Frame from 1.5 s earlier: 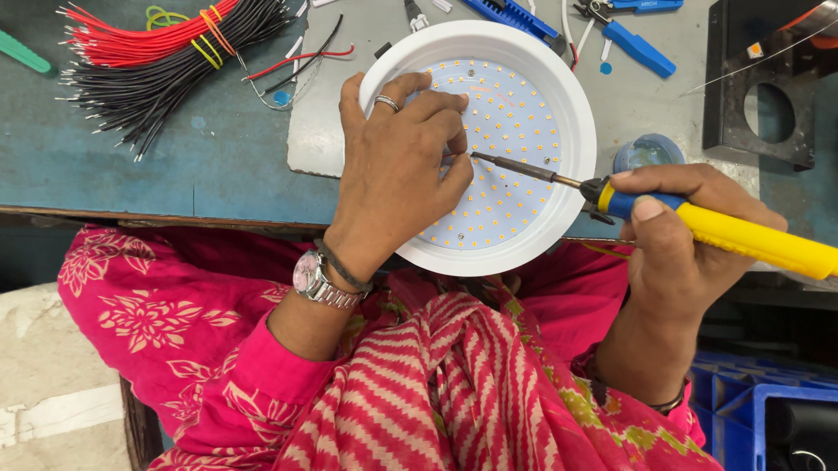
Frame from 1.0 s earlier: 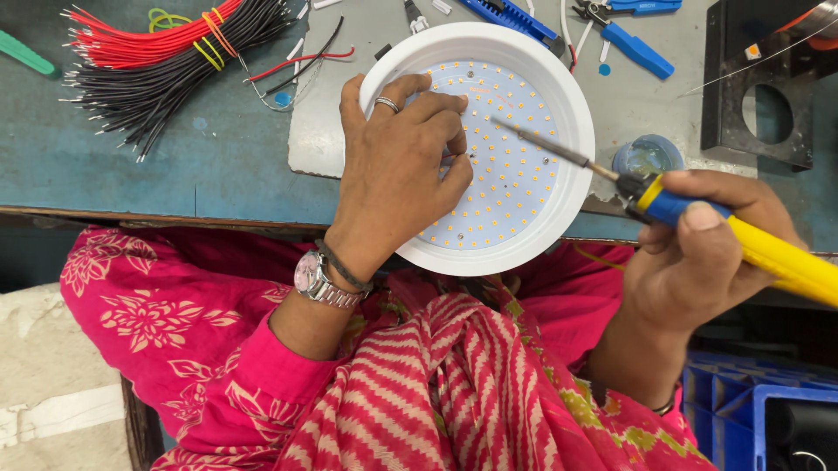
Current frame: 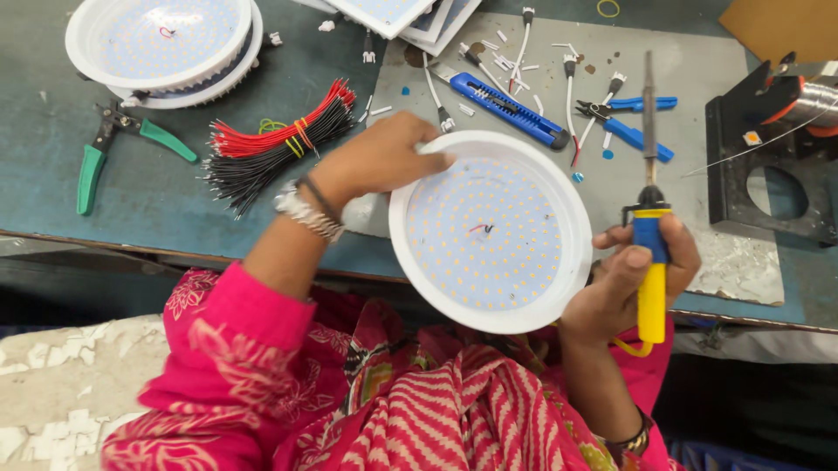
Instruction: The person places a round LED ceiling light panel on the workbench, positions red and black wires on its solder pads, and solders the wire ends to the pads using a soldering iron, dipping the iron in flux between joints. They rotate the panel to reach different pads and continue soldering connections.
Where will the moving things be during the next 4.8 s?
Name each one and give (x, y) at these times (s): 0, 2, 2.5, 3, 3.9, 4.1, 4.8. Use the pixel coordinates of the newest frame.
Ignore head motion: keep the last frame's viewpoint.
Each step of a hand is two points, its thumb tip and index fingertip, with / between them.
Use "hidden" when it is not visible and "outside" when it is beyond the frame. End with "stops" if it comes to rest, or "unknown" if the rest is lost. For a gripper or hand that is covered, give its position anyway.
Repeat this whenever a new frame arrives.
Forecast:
yellow and blue soldering iron: (651, 235) (620, 235) (631, 241) (637, 225) (578, 258) (683, 298) (761, 252)
round white LED panel: (488, 232) (519, 187) (519, 187) (519, 187) (461, 227) (464, 223) (468, 215)
right hand: (642, 256)/(665, 225) (608, 264)/(642, 215) (623, 268)/(659, 224) (627, 255)/(652, 212) (564, 294)/(596, 243) (660, 340)/(722, 288) (704, 271)/(757, 252)

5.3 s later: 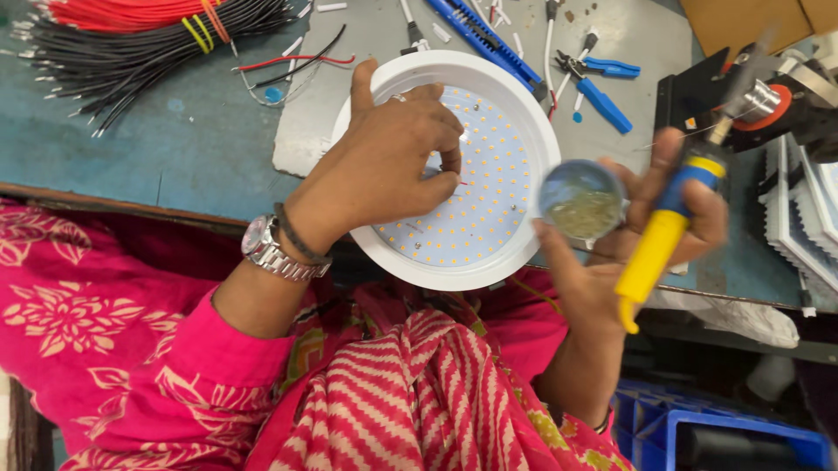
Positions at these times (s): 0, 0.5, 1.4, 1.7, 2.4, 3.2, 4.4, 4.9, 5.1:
yellow and blue soldering iron: (689, 187) (596, 151) (596, 161) (589, 161) (593, 174) (711, 199) (662, 263) (629, 243) (625, 241)
small blue flux cup: (581, 201) (517, 183) (514, 183) (511, 185) (513, 198) (628, 190) (599, 191) stops
left hand: (449, 180)/(443, 181) (461, 177)/(455, 173) (459, 175)/(454, 170) (460, 173)/(455, 165) (455, 177)/(447, 172) (445, 174)/(444, 171) (443, 179)/(437, 178) stops
right hand: (538, 226)/(673, 206) (498, 208)/(582, 161) (492, 212)/(579, 169) (491, 213)/(574, 171) (486, 223)/(576, 183) (587, 197)/(712, 198) (698, 276)/(692, 258) (657, 242)/(655, 230) (653, 242)/(653, 229)

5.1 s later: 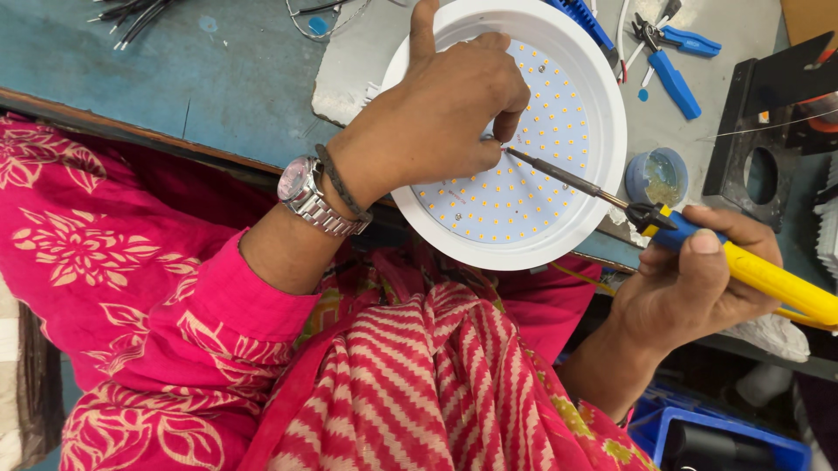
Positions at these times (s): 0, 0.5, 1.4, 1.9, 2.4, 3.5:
yellow and blue soldering iron: (677, 233) (683, 232) (690, 224) (684, 224) (699, 235) hidden
left hand: (482, 142)/(484, 145) (481, 142)/(484, 145) (488, 138)/(489, 141) (488, 137)/(489, 138) (487, 140)/(486, 139) (412, 43)/outside
right hand: (712, 237)/(710, 223) (700, 238)/(726, 226) (716, 233)/(718, 216) (699, 234)/(706, 220) (723, 245)/(732, 229) unknown

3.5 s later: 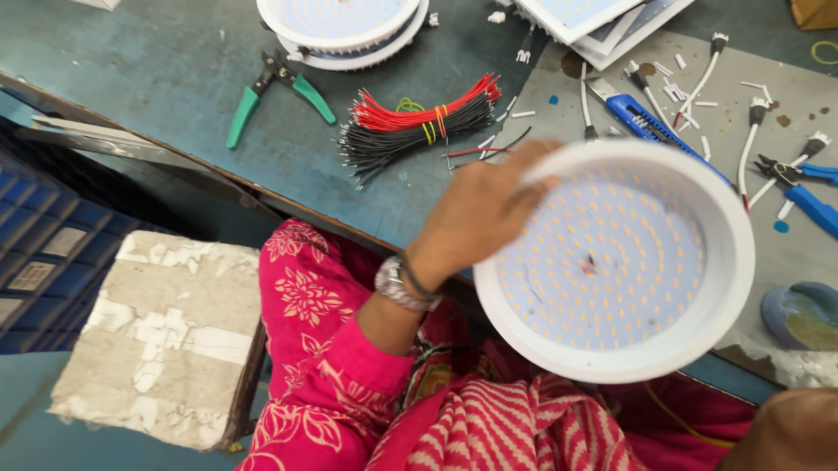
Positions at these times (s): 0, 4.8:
round white LED panel: (613, 262) outside
left hand: (531, 187)/(532, 150) (681, 115)/(672, 117)

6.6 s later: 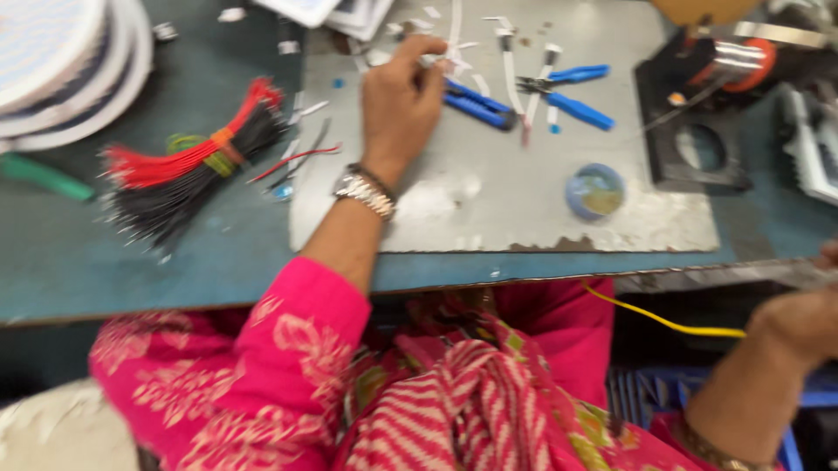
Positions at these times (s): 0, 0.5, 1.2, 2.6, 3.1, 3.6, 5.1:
round white LED panel: hidden outside outside hidden (518, 208) (480, 165) (457, 174)
left hand: (441, 65)/(442, 52) (437, 73)/(441, 67) (447, 89)/(451, 83) (441, 28)/(436, 42) unknown
right hand: outside/(808, 251) outside outside unknown

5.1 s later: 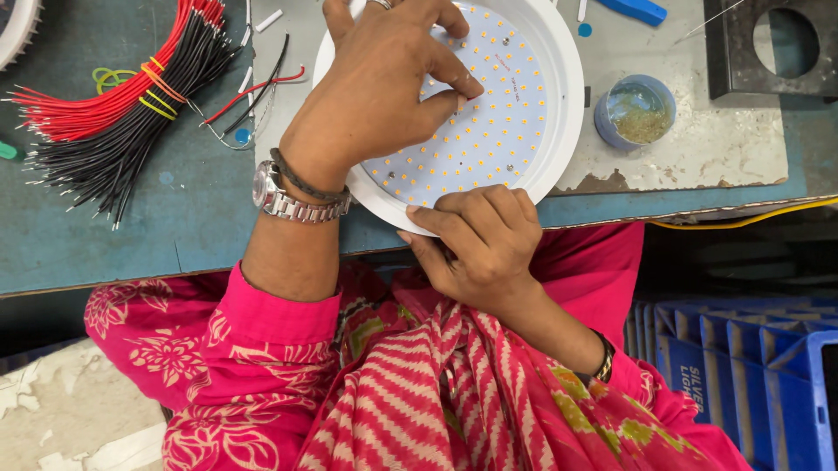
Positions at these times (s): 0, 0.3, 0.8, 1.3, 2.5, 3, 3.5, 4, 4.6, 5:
round white LED panel: (449, 105) (442, 104) (444, 102) (437, 114) (439, 122) (439, 123) (433, 124) stops
thin piece of solder wire: (225, 141) (225, 141) (225, 141) (225, 141) hidden (255, 83) (346, 58) (379, 136) (374, 148) (381, 142)
left hand: (454, 102)/(469, 95) (455, 103)/(464, 58) (447, 88)/(466, 45) (426, 144)/(423, 129) (307, 143)/(299, 124) (252, 97)/(245, 98) (340, 56)/(324, 60) (371, 139)/(359, 133) (363, 151)/(347, 149) (367, 146)/(354, 153)
right hand: (407, 229)/(418, 214) (402, 242)/(421, 218) (407, 236)/(422, 214) (410, 242)/(424, 228) (426, 247)/(435, 234) (424, 247)/(433, 233) (426, 245)/(432, 232) (448, 261)/(464, 233) (789, 185)/(815, 168) outside

